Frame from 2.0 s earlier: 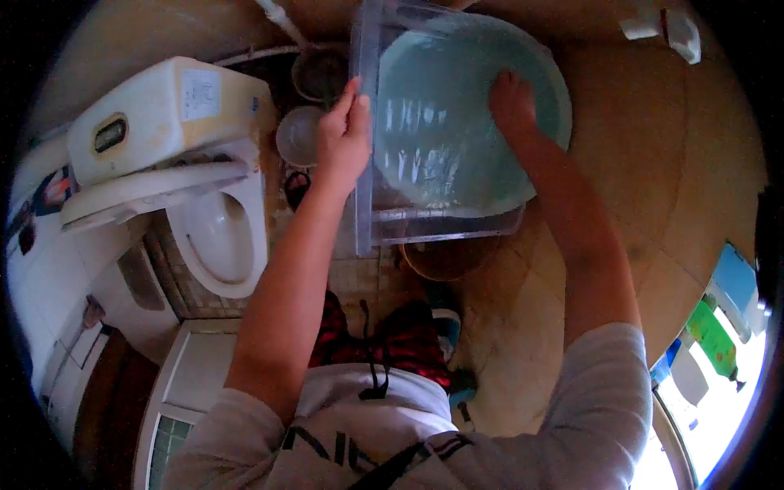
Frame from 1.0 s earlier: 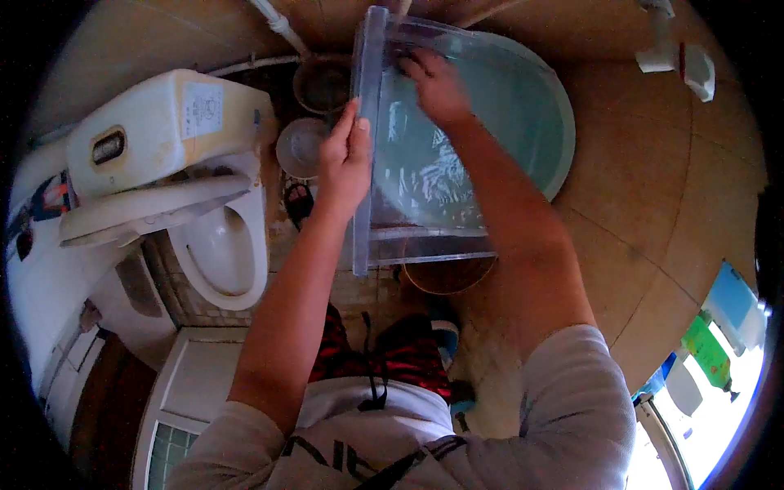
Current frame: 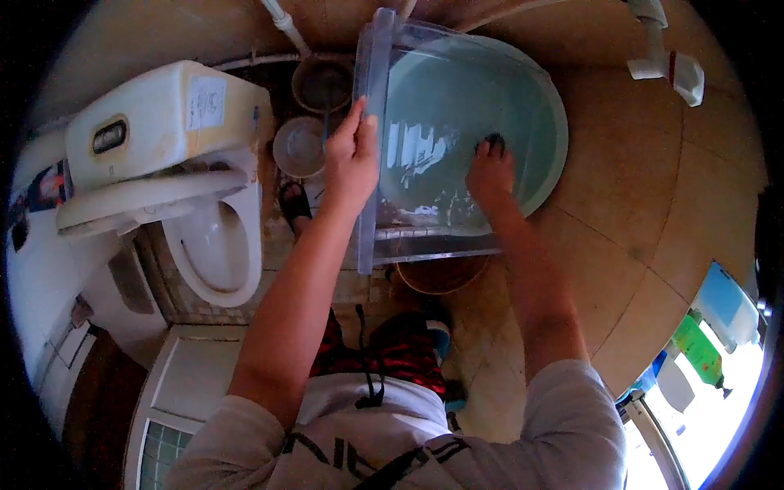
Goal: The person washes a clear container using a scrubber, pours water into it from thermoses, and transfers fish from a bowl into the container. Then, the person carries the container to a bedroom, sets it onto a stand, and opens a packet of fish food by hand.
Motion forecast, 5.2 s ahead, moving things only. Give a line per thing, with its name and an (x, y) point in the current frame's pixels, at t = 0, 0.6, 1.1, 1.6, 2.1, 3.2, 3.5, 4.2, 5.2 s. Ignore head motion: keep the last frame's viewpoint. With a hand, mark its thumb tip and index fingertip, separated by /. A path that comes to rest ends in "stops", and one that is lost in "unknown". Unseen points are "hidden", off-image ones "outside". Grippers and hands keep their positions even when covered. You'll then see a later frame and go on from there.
clear plastic container: (443, 145) (444, 152) (445, 154) (444, 153) (446, 164) (474, 236) (502, 248) (435, 352) (401, 362)
steel wool scrubber: (491, 146) (444, 105) (473, 113) (439, 161) (406, 136) (529, 263) (547, 298) (481, 365) (445, 354)
left hand: (369, 120)/(363, 107) (372, 120)/(366, 103) (372, 121)/(365, 108) (367, 122)/(364, 109) (367, 126)/(362, 121) (405, 187)/(392, 182) (442, 207)/(426, 201) (396, 330)/(385, 326) (410, 334)/(397, 338)
right hand: (478, 162)/(488, 144) (440, 122)/(440, 96) (445, 121)/(452, 102) (413, 178)/(418, 149) (407, 152)/(398, 131) (519, 275)/(535, 253) (536, 303)/(556, 292) (472, 372)/(487, 357) (440, 363)/(450, 344)

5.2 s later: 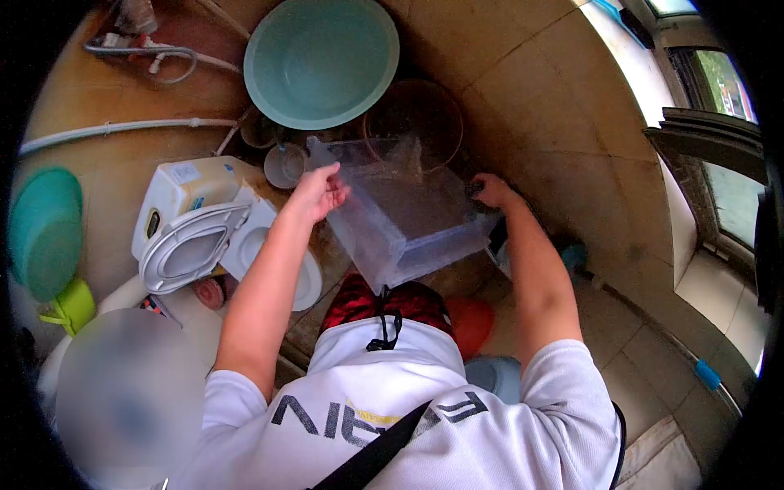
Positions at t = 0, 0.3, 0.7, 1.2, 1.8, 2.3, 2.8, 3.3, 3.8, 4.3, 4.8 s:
clear plastic container: (404, 211) (408, 198) (436, 146) (482, 142) (414, 150) (268, 162) (263, 199) (268, 222) (244, 228) (202, 76) hidden
steel wool scrubber: (474, 189) (476, 186) (487, 189) (487, 178) (486, 164) (420, 112) (372, 97) (356, 116) (392, 97) (431, 58) (473, 55)
left hand: (336, 164)/(336, 177) (355, 119)/(353, 130) (415, 57)/(412, 68) (496, 32)/(488, 31) (364, 106)/(354, 119) (225, 214)/(214, 218) (240, 264)/(232, 275) (259, 295)/(251, 293) (239, 292)/(233, 299) (186, 194)/(170, 225) (145, 87)/(120, 147)
right hand: (474, 199)/(473, 179) (476, 194)/(475, 178) (474, 194)/(473, 182) (471, 193)/(463, 180) (480, 171)/(489, 154) (418, 92)/(431, 96) (372, 82)/(378, 87) (353, 101)/(360, 104) (383, 83)/(401, 79) (425, 49)/(435, 42) (471, 51)/(483, 43)

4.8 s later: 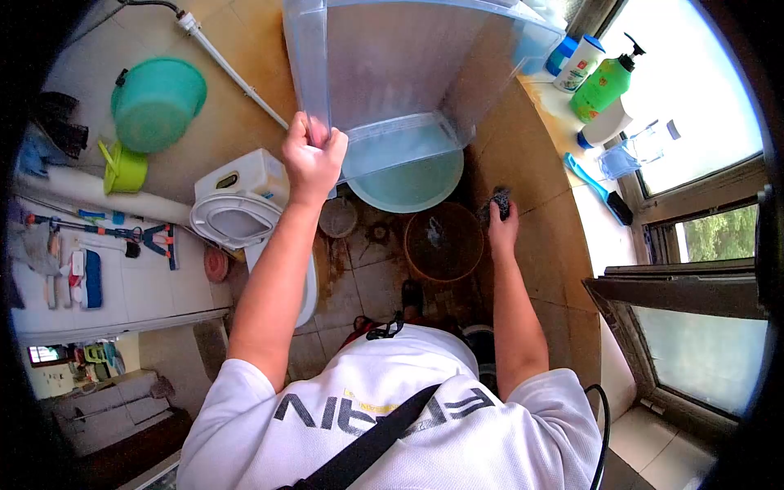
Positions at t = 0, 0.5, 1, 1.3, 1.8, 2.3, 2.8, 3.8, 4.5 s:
clear plastic container: (410, 76) (430, 67) (417, 67) (376, 74) (338, 116) (242, 171) (156, 339) (126, 422) (93, 366)
steel wool scrubber: (496, 205) (496, 204) (498, 213) (500, 214) (493, 194) (457, 190) (298, 232) (133, 357) (90, 324)
left hand: (337, 130)/(315, 144) (339, 127)/(315, 141) (330, 125)/(309, 139) (277, 107)/(252, 121) (219, 138)/(203, 155) (179, 231)/(171, 238) (164, 379)/(163, 388) (139, 440)/(140, 443) (98, 386)/(99, 389)
right hand: (494, 202)/(508, 199) (493, 202)/(507, 197) (493, 211)/(507, 207) (503, 209)/(512, 208) (505, 190)/(505, 183) (459, 179)/(466, 177) (297, 218)/(298, 220) (128, 348)/(131, 356) (87, 319)/(89, 320)

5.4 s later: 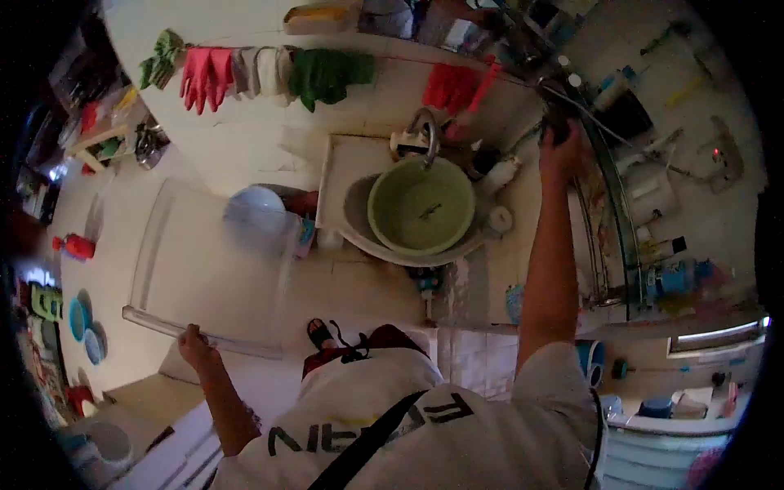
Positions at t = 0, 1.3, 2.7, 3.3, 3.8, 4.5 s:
clear plastic container: (214, 269) (197, 253) (331, 166) (407, 182) (298, 169) (77, 348)
left hand: (195, 326)/(192, 334) (181, 310)/(175, 323) (283, 248)/(273, 256) (334, 231)/(334, 247) (228, 286)/(218, 296) (104, 368)/(105, 376)
right hand: (549, 125)/(568, 119) (487, 195)/(485, 200) (413, 162)/(412, 158) (463, 157)/(459, 145) (372, 158)/(378, 148) (166, 252)/(175, 250)

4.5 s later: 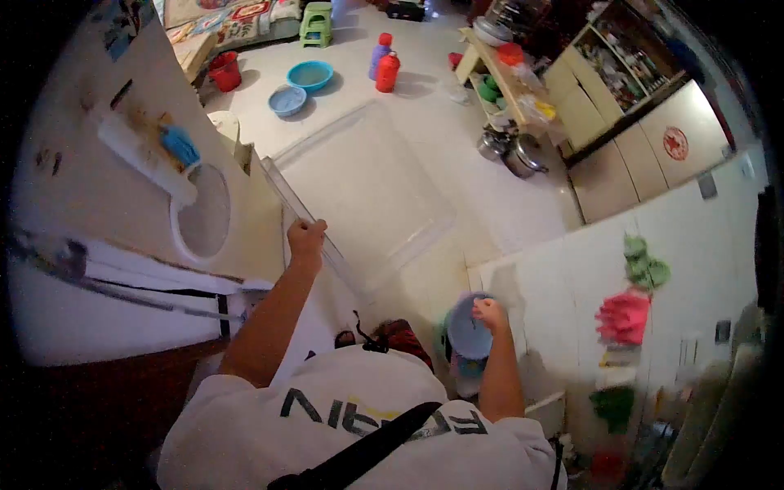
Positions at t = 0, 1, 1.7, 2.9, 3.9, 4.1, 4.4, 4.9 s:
clear plastic container: (358, 198) (348, 89) (352, 97) (351, 126) (348, 112) stops
purple thermos: (379, 60) (379, 60) (379, 60) (379, 60) (382, 56) (381, 57) (377, 52) (359, 55)
orange and white thermos stopper: hidden hidden hidden hidden (385, 54) (385, 54) (376, 56) (361, 65)
left hand: (324, 224)/(311, 226) (344, 77)/(342, 87) (346, 103)/(346, 106) (339, 138)/(336, 143) (398, 43)/(396, 38) (397, 38)/(393, 33) (375, 41)/(372, 38) (359, 45)/(354, 45)
right hand: (474, 300)/(474, 305) (386, 89)/(386, 88) (386, 35)/(392, 28) (401, 51)/(404, 51) (392, 55)/(391, 57) (392, 57)/(391, 58) (386, 51)/(385, 53) (367, 50)/(364, 51)

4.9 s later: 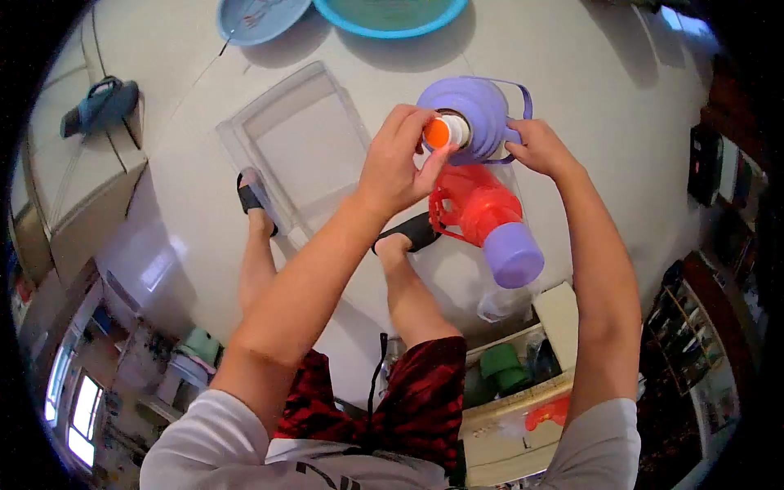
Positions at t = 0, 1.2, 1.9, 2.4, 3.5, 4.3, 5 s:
purple thermos: (472, 116) (357, 121) (340, 124) (337, 131) (346, 145) (333, 152) (318, 150)
orange and white thermos stopper: (441, 132) (371, 256) (379, 249) (378, 245) (378, 244) (378, 245) (372, 242)
left hand: (448, 145)/(437, 119) (311, 258)/(308, 248) (311, 253)/(308, 241) (306, 250)/(303, 239) (306, 249)/(301, 240) (304, 251)/(299, 241) (293, 248)/(291, 238)
right hand: (511, 142)/(509, 130) (342, 143)/(389, 137) (319, 144)/(364, 136) (315, 150)/(357, 143) (324, 181)/(350, 171) (307, 186)/(333, 176) (289, 178)/(309, 164)

